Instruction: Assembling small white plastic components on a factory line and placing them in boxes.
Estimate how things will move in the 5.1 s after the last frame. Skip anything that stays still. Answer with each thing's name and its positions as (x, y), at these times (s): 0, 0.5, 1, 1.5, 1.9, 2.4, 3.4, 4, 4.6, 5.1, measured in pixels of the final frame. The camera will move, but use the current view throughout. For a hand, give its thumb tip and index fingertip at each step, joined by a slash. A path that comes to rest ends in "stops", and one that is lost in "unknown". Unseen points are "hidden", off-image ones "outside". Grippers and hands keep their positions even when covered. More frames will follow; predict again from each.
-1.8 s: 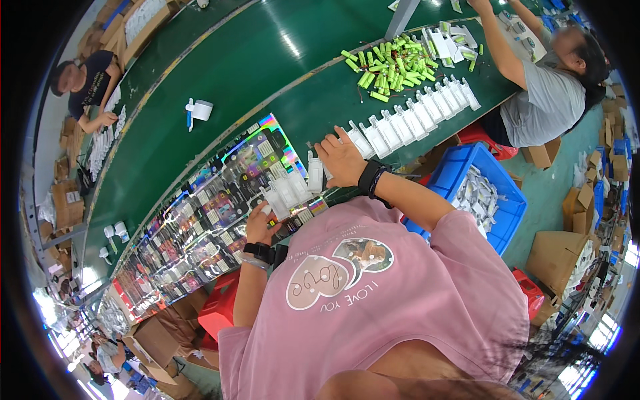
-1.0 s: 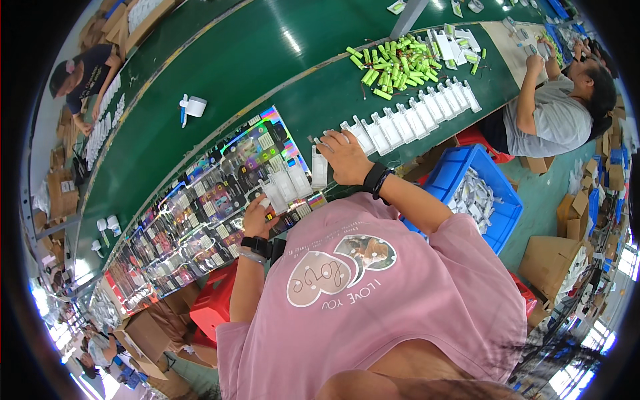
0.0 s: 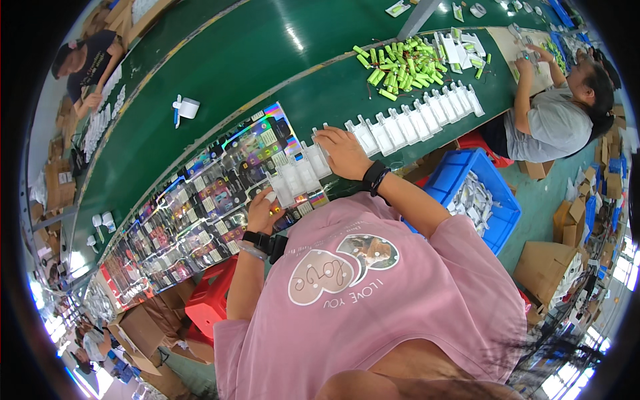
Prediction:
row of white plastic housings: (385, 136) (386, 134) (390, 128) (405, 120) (415, 119) (425, 118) (420, 119) stops
white housing with green battery: (398, 9) (398, 9) (398, 9) (398, 9) (398, 9) (398, 9) (359, 18) (289, 89) (297, 126) (297, 124)
round white plastic head: hidden hidden hidden hidden outside outside (387, 8) (330, 104) hidden hidden
left hand: (270, 197)/(272, 187) (273, 197)/(278, 183) (277, 184)/(284, 174) (294, 169)/(300, 162) (311, 160)/(312, 156) (265, 158)/(270, 151) (272, 152)/(275, 143) (266, 126)/(260, 109) (300, 142)/(300, 120) (296, 137)/(296, 121)
right hand: (331, 156)/(317, 140) (334, 148)/(321, 133) (344, 155)/(336, 136) (373, 163)/(371, 146) (379, 163)/(377, 149) (379, 128)/(377, 115) (364, 14)/(366, 16) (295, 100)/(291, 104) (321, 145)/(314, 148) (321, 136)/(321, 126)

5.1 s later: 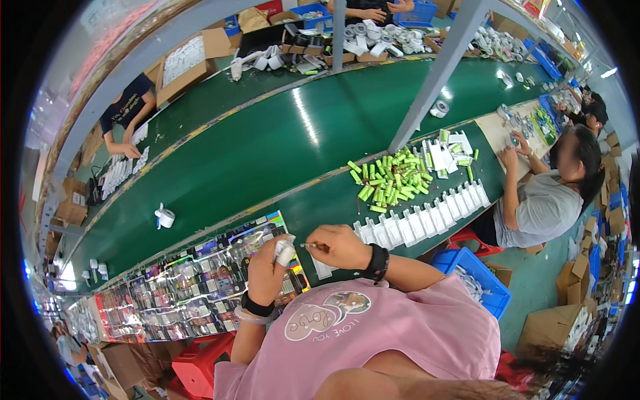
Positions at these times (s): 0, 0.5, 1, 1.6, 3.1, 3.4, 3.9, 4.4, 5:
white housing with green battery: (286, 251) (288, 246) (295, 247) (297, 249) (285, 242) (279, 169) (255, 154) stops
round white plastic head: hidden hidden hidden hidden hidden (291, 167) (269, 144) stops
white housing with green battery: (437, 117) (437, 117) (437, 117) (437, 117) (437, 117) (437, 117) (404, 130) (371, 143) (284, 158)
round white plastic head: (439, 109) (439, 109) (439, 109) (439, 109) (439, 109) (439, 109) (439, 109) (439, 109) (290, 156)
left hand: (288, 253)/(289, 240) (295, 245)/(293, 226) (305, 254)/(299, 229) (306, 257)/(303, 231) (274, 233)/(283, 223) (270, 236)/(271, 226) (270, 238)/(275, 233) (273, 238)/(278, 233) (270, 236)/(259, 219)
right hand: (310, 253)/(310, 245) (312, 235)/(307, 227) (313, 247)/(310, 242) (314, 248)/(310, 244) (295, 228)/(298, 226) (287, 160)/(289, 158) (383, 117)/(391, 111) (378, 128)/(382, 127) (307, 167)/(300, 160)

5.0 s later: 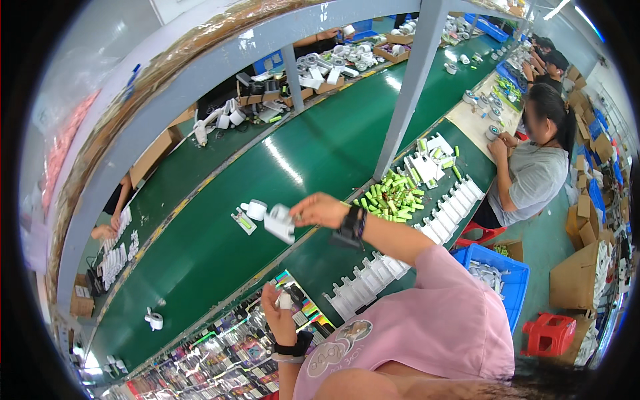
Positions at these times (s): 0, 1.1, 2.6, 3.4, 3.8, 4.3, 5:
white housing with green battery: (279, 229) (297, 336) (308, 329) (310, 330) (309, 329) (286, 265) (266, 230)
round white plastic head: (281, 214) (310, 293) hidden hidden hidden (304, 262) (281, 230)
left hand: (286, 298)/(270, 285) (292, 310)/(291, 297) (324, 315)/(310, 294) (323, 316)/(310, 293) (320, 316)/(318, 299) (288, 312)/(287, 300) (303, 302)/(309, 299)
right hand: (301, 221)/(292, 216) (318, 293)/(310, 286) (328, 306)/(320, 306) (328, 308)/(325, 307) (328, 310)/(325, 311) (285, 250)/(289, 248) (316, 291)/(314, 286)

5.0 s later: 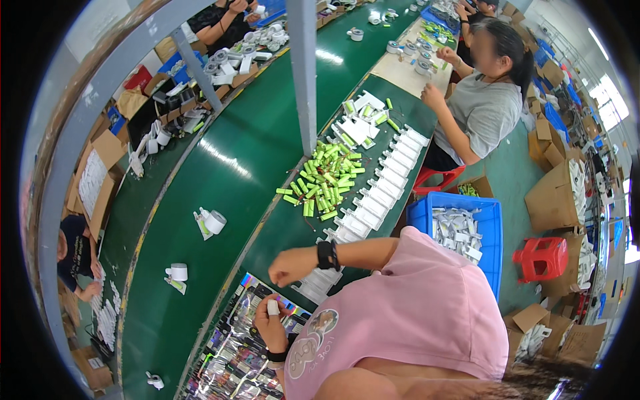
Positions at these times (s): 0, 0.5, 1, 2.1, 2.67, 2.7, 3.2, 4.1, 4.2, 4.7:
left hand: (271, 302)/(276, 297) (291, 303)/(296, 296) (308, 313)/(311, 305) (312, 313)/(309, 307) (295, 330)/(298, 328) (288, 333)/(294, 333) (264, 350)/(284, 349) (265, 352)/(289, 353) stops
right hand: (281, 286)/(278, 282) (306, 306)/(306, 300) (321, 314)/(319, 309) (323, 310)/(319, 303) (341, 302)/(347, 294) (344, 299)/(352, 290) (351, 290)/(362, 282) stops

